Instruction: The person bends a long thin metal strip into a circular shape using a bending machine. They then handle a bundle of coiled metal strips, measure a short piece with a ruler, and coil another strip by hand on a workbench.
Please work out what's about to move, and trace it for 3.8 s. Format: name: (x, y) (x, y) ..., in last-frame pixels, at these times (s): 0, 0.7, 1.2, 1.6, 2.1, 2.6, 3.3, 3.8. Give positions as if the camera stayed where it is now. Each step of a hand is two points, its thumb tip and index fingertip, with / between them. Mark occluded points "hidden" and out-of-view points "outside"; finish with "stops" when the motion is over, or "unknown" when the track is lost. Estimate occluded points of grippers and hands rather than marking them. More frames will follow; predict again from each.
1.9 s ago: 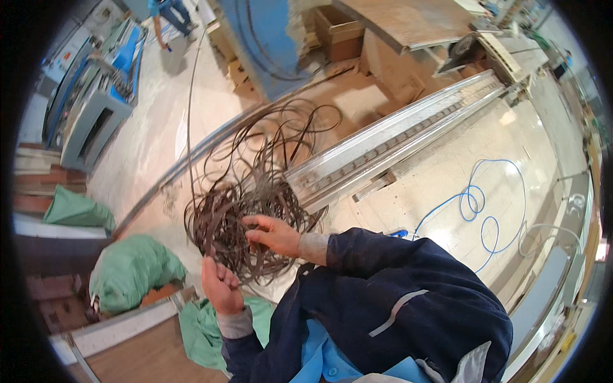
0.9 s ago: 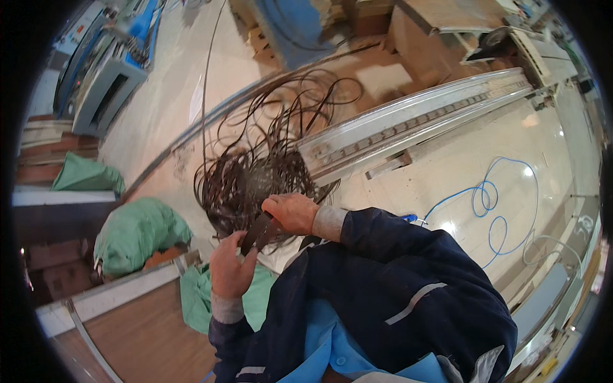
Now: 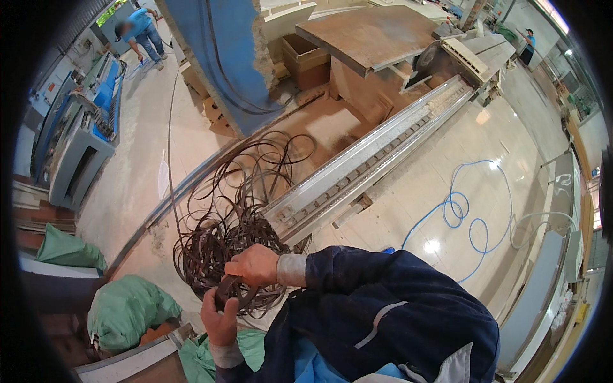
long thin brown strip with coiled end: (232, 290) (235, 277) (229, 284) (257, 308) (255, 319) (285, 318) (225, 162) (195, 165)
left hand: (226, 298)/(221, 293) (206, 281)/(208, 274) (204, 295)/(212, 289) (244, 314)/(243, 309) (222, 322)/(227, 322) (246, 313)/(254, 315) (229, 350)/(233, 350) (170, 350)/(169, 347)
right hand: (237, 279)/(230, 270) (243, 271)/(235, 246) (263, 255)/(265, 254) (279, 298)/(281, 298) (304, 291)/(304, 288) (286, 285)/(266, 302) (242, 191)/(238, 173) (198, 178)/(204, 172)

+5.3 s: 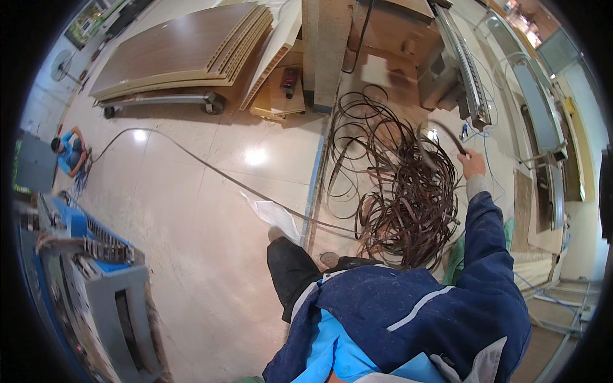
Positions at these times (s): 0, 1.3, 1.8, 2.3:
long thin brown strip with coiled end: (445, 137) (450, 39) hidden hidden
left hand: (287, 311)/(289, 317) (260, 20)/(264, 19) (335, 6)/(342, 5) (332, 38)/(337, 40)
right hand: (461, 156)/(466, 151) (473, 83)/(478, 90) unknown

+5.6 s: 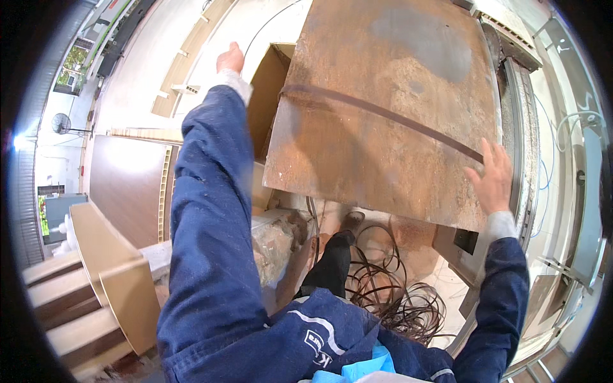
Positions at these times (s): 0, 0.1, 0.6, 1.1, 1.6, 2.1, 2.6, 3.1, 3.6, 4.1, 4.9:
left hand: (236, 44)/(235, 48) (259, 31)/(250, 31) (363, 379)/(367, 365) (239, 376)/(212, 371) outside/(219, 379) (224, 369)/(222, 364) (229, 369)/(232, 367) (223, 371)/(225, 368) (206, 356)/(212, 358) (173, 338)/(175, 342) (128, 284)/(131, 285)
right hand: (475, 167)/(486, 145) (453, 197)/(473, 173) (430, 304)/(455, 292) (477, 274)/(494, 252) (337, 340)/(340, 326) (240, 362)/(254, 364) (249, 363)/(277, 362) (249, 363)/(280, 362) (279, 361)/(311, 356) (225, 326)/(242, 328) (140, 257)/(142, 253)

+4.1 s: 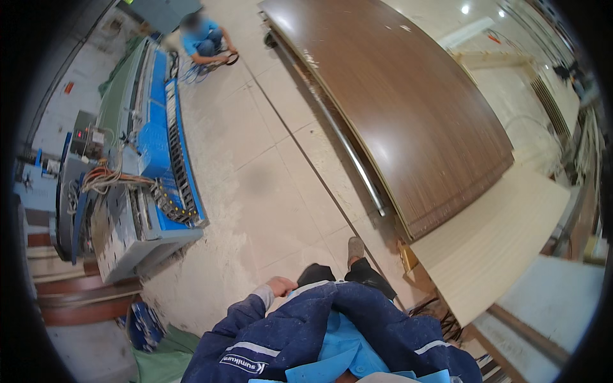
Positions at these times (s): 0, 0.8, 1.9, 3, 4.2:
left hand: (293, 284)/(291, 289) (231, 131)/(231, 137) (203, 17)/(203, 19) outside outside
right hand: (452, 317)/(456, 323) (352, 146)/(361, 148) (271, 22)/(285, 19) outside outside

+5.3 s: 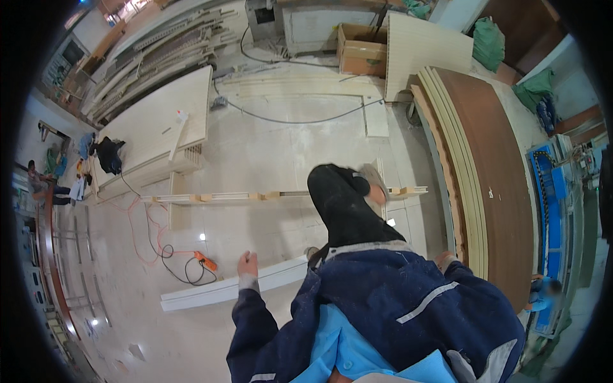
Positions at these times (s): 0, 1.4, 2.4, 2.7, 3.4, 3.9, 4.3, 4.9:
long thin brown strip with coiled end: hidden outside outside outside (304, 4) (318, 11) (323, 5) (328, 9)
left hand: (255, 254)/(247, 251) (270, 46)/(265, 50) outside outside outside outside outside outside
right hand: (434, 261)/(437, 259) (369, 30)/(371, 37) outside outside/(334, 8) outside outside outside (337, 3)/(339, 3)

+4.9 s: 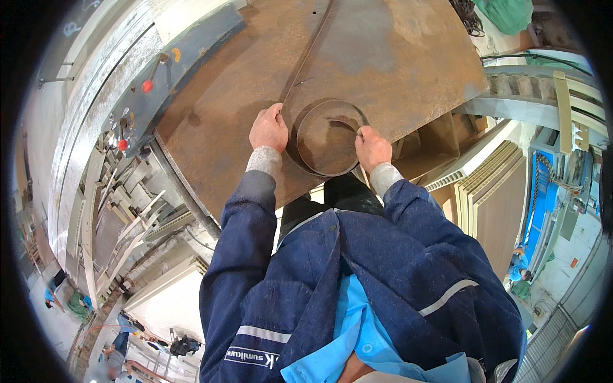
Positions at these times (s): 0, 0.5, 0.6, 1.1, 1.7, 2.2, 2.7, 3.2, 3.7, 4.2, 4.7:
long thin brown strip with coiled end: (330, 137) (337, 143) (342, 143) (353, 106) (330, 112) (323, 111) (328, 105) (332, 104) (316, 112) (323, 102) (333, 115)
left hand: (279, 116)/(279, 106) (323, 109)/(324, 102) (325, 114)/(323, 106) (322, 125)/(311, 129) (309, 141)/(297, 154) (298, 108)/(286, 113) (304, 103)/(289, 108) (310, 143)/(297, 150) (293, 131)/(286, 139) (295, 122)/(278, 134) (316, 153)/(307, 160)
right hand: (358, 138)/(363, 134) (344, 112)/(340, 104) (341, 109)/(338, 98) (323, 117)/(330, 116) (298, 124)/(309, 115) (311, 140)/(314, 131) (316, 136)/(315, 134) (310, 126)/(311, 124) (303, 145)/(303, 135) (309, 137)/(308, 135) (305, 123)/(308, 118)

